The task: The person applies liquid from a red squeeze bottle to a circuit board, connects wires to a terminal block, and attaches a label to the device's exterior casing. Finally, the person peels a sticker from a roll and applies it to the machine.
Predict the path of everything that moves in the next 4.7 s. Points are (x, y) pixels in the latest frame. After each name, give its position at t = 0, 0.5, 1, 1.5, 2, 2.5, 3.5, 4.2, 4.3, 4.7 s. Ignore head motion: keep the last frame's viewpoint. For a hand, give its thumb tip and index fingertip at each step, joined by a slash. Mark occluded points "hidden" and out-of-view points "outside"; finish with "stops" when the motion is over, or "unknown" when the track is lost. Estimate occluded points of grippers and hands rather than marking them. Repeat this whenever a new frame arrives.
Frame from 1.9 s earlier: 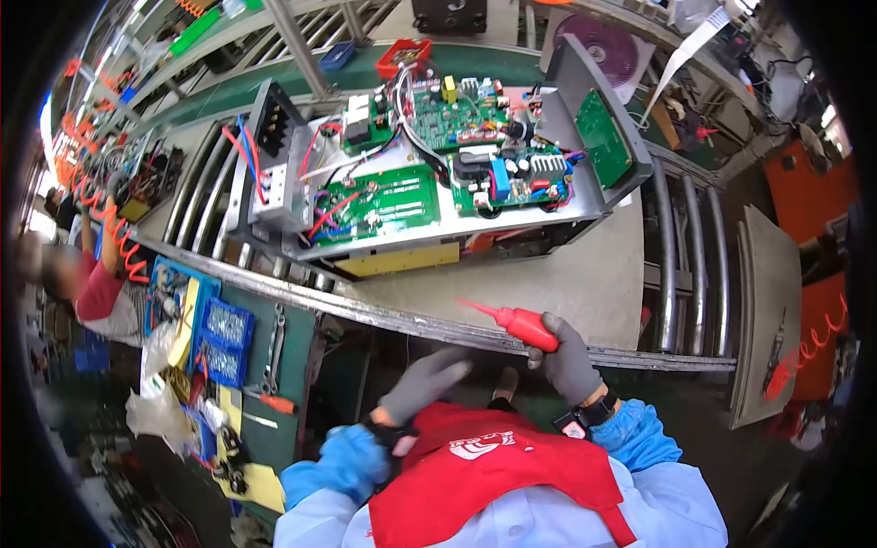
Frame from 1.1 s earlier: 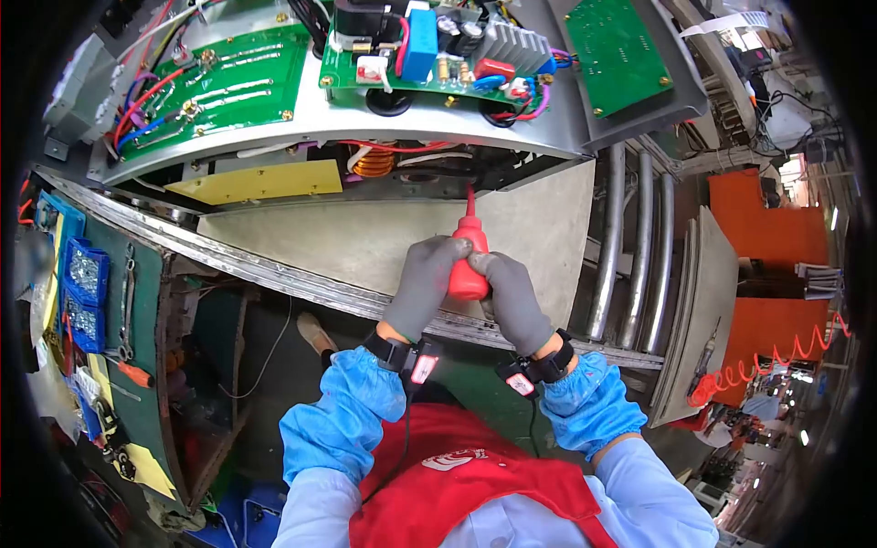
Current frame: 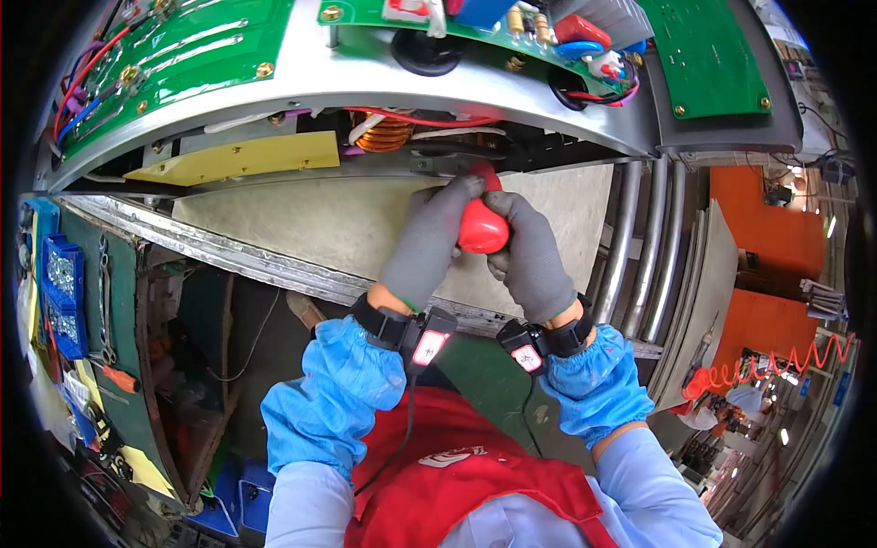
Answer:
red squeeze bottle: (482, 215) (449, 195) (453, 191) (468, 194) (417, 307) (265, 200) (182, 174) (183, 179) (180, 183) (235, 348)
left hand: (472, 180)/(482, 199) (467, 166)/(476, 174) (467, 164)/(471, 172) (468, 158)/(467, 166) (382, 331)/(397, 331) (167, 283)/(208, 277) (141, 221)/(184, 233) (157, 224)/(183, 223) (149, 233)/(180, 229) (162, 384)/(187, 365)
right hand: (500, 197)/(484, 218) (490, 177)/(474, 189) (491, 173)/(479, 196) (490, 168)/(475, 184) (398, 336)/(398, 338) (190, 281)/(214, 282) (155, 210)/(183, 178) (162, 205)/(187, 176) (158, 211)/(185, 186) (194, 397)/(212, 373)

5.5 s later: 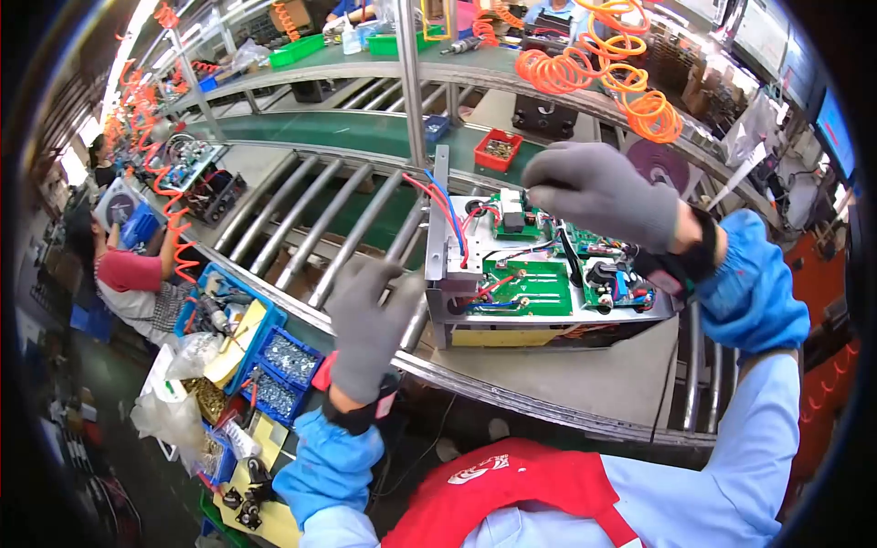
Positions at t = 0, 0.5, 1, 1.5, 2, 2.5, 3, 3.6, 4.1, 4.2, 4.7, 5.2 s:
gray metal end panel with terminal block: (440, 240) (431, 207) (425, 221) (420, 212) (411, 209) (430, 205) (420, 212) (424, 207) (426, 202) (422, 206) (416, 206) (415, 210)
blue wire: (445, 201) (445, 201) (425, 176) (417, 184) (416, 187) (441, 178) (448, 207) (461, 192) (462, 193) (458, 189) (454, 204) (455, 203)
red wire: (438, 205) (438, 205) (437, 180) (426, 188) (428, 189) (457, 193) (443, 198) (479, 188) (478, 194) (476, 198) (466, 206) (463, 214)
left hand: (413, 280)/(399, 273) (469, 229)/(448, 234) (474, 202)/(448, 196) (465, 208)/(449, 214) (471, 210)/(458, 220) (473, 219)/(460, 216) (471, 231)/(461, 231) (486, 227)/(471, 217) (485, 227)/(468, 216) (479, 233)/(460, 217) (467, 232)/(440, 212) (471, 231)/(447, 216)
right hand: (540, 199)/(533, 186) (485, 163)/(476, 158) (425, 174)/(408, 164) (481, 174)/(479, 172) (457, 175)/(452, 173) (477, 138)/(453, 120) (473, 176)/(460, 175) (455, 172)/(460, 159) (478, 179)/(465, 169) (479, 179)/(469, 172) (468, 188)/(462, 184) (460, 182)/(458, 175)

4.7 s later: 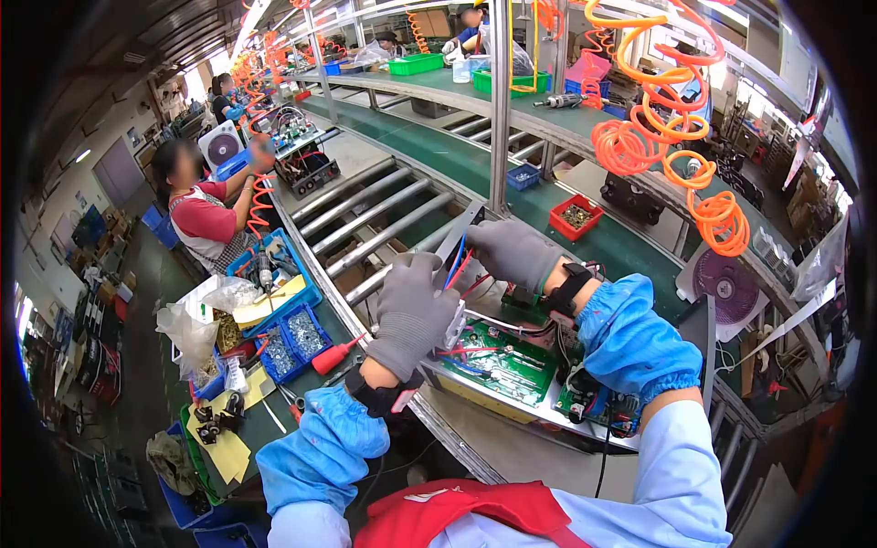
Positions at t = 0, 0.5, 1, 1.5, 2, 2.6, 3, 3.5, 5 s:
gray metal end panel with terminal block: (452, 249) (446, 253) (438, 279) (440, 278) (448, 298) (448, 295) (437, 289) (443, 293) (394, 252)
blue wire: (455, 262) (453, 261) (437, 267) stops
red wire: (462, 267) (452, 274) (443, 279) stops
left hand: (447, 291)/(432, 265) (449, 293)/(434, 271) (347, 390)/(351, 386) (327, 367)/(332, 367) (307, 344)/(307, 341) (309, 335)/(311, 336) (295, 327)/(298, 327) (323, 308)/(328, 307) (382, 256)/(391, 273)
right hand: (478, 250)/(474, 245) (476, 243)/(476, 235) (490, 242)/(494, 235) (474, 239)/(471, 240) (472, 237)/(471, 233) (477, 238)/(477, 240) (461, 239)/(458, 244) (468, 243)/(466, 249) (430, 245)/(430, 241)

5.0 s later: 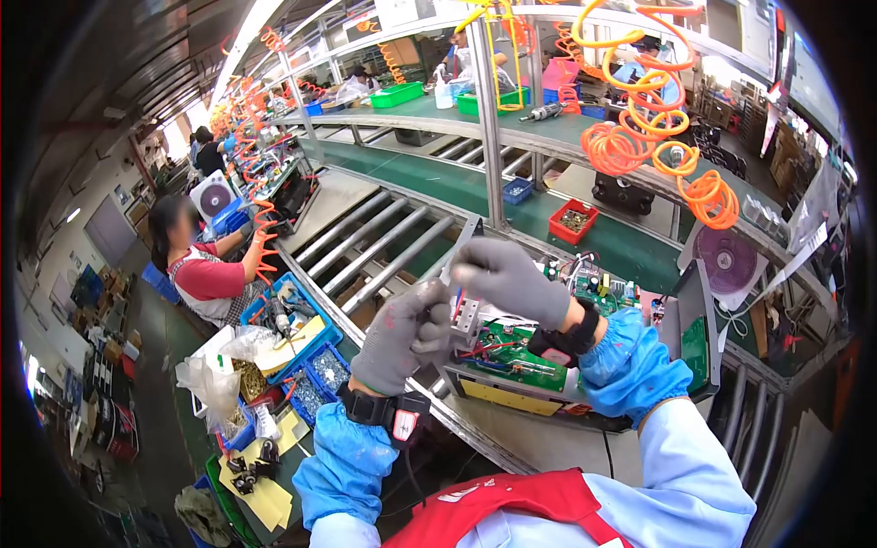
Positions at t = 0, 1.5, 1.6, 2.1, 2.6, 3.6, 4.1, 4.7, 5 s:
gray metal end panel with terminal block: (456, 267) (456, 267) (456, 267) (456, 267) (449, 284) (446, 291) (446, 291) (451, 282) (451, 283)
left hand: (424, 280)/(435, 295) (414, 252)/(425, 250) (426, 246)/(438, 243) (428, 246)/(435, 238) (409, 284)/(417, 279) (420, 251)/(425, 243) (410, 279)/(422, 281) (427, 300)/(435, 296) (425, 300)/(436, 295)
right hand: (466, 264)/(463, 261) (457, 247)/(453, 251) (449, 249)/(442, 258) (459, 231)/(454, 243) (474, 253)/(474, 259) (449, 242)/(444, 248) (485, 232)/(487, 235) (478, 245)/(483, 251) (476, 244)/(477, 247)

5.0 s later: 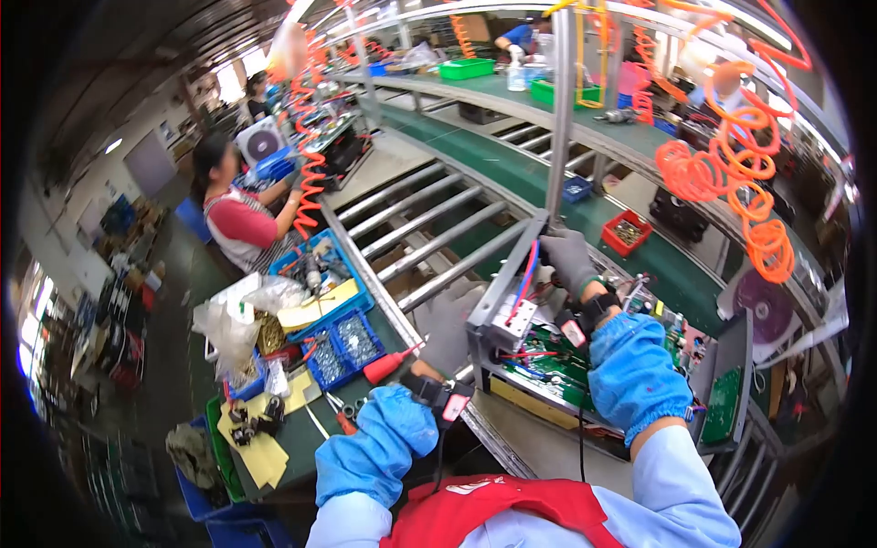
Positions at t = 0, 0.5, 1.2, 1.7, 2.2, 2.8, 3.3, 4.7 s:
gray metal end panel with terminal block: (508, 278) (510, 297) (513, 290) (514, 292) (511, 297) (511, 297) (512, 274) (512, 298)
left hand: (478, 291)/(490, 288) (353, 345)/(352, 345) (330, 359)/(330, 351) (322, 332)/(327, 334) (512, 263)/(513, 248) (460, 273)/(468, 269) (471, 267)/(486, 268) (518, 244)/(520, 232)
right hand: (538, 240)/(537, 243) (540, 236)/(533, 239) (542, 235)/(536, 239) (540, 238)/(534, 238) (535, 254)/(520, 259) (557, 239)/(559, 240) (543, 241)/(545, 240) (540, 246)/(521, 249)

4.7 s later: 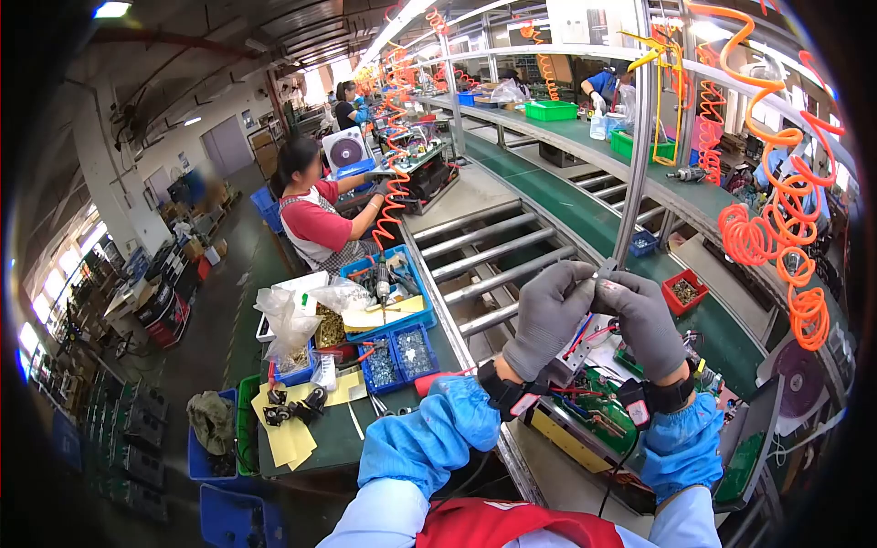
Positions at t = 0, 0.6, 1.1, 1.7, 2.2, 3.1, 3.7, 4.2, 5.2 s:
gray metal end panel with terminal block: (567, 342) (567, 342) (573, 316) (570, 317) (571, 323) (569, 337) (571, 318) (571, 316) (570, 334)
left hand: (588, 284)/(591, 274) (542, 294)/(550, 296) (537, 307)/(551, 310) (539, 299)/(549, 303) (538, 302)/(542, 299) (577, 291)/(575, 281) (553, 302)/(558, 299) (551, 310)/(557, 308) (410, 370)/(407, 369)
right hand: (607, 288)/(590, 289) (619, 291)/(618, 292) (601, 294)/(603, 292) (603, 290)/(599, 297) (605, 288)/(600, 297) (598, 291)/(586, 295) (613, 298)/(615, 298) (599, 300)/(600, 301) (599, 299)/(595, 296)

